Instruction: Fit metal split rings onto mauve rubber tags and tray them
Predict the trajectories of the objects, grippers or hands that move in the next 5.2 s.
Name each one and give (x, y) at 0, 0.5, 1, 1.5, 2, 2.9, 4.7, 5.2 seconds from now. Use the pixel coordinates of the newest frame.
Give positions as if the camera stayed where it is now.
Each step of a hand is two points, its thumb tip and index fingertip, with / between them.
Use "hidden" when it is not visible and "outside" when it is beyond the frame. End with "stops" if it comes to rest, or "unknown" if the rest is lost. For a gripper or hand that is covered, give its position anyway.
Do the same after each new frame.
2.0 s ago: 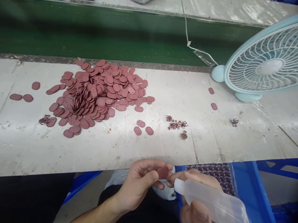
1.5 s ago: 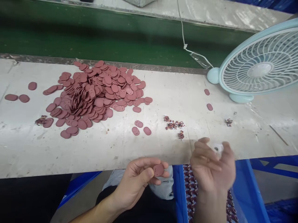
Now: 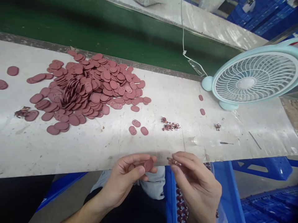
mauve oval tag: (148, 165) (152, 172) (152, 170) (153, 170) (152, 169) (153, 170) outside outside
small brown ornament with silvery trim: (173, 161) (158, 170) (157, 168) (158, 167) (157, 166) (158, 166) outside outside
left hand: (146, 166)/(150, 157) (150, 176)/(151, 166) (151, 173)/(150, 177) (153, 173)/(153, 177) (152, 172)/(153, 178) (152, 170)/(154, 176) unknown
right hand: (173, 166)/(172, 159) (157, 176)/(155, 171) (157, 175)/(155, 169) (158, 174)/(157, 169) (157, 172)/(156, 168) (157, 172)/(157, 168) outside outside

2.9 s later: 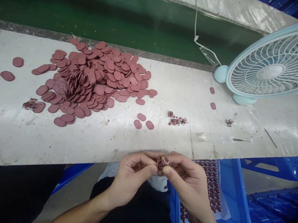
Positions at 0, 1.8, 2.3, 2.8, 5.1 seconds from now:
mauve oval tag: (159, 165) outside outside hidden hidden
small brown ornament with silvery trim: (165, 162) outside outside hidden hidden
mauve oval tag: (138, 124) hidden hidden (151, 159) (169, 171)
right hand: (164, 167)/(164, 163) outside outside (234, 184)/(195, 172) unknown

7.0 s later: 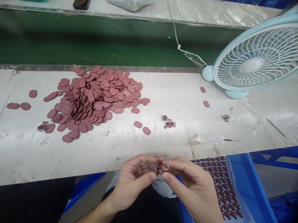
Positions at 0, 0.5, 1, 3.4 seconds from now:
mauve oval tag: (147, 131) (147, 131) (147, 131) (147, 151)
left hand: (157, 174)/(157, 161) (159, 173)/(157, 176) (160, 171)/(158, 174) (145, 150)/(148, 144)
right hand: (163, 174)/(162, 167) (162, 172)/(163, 164) (163, 170)/(164, 163) (223, 197)/(222, 198)

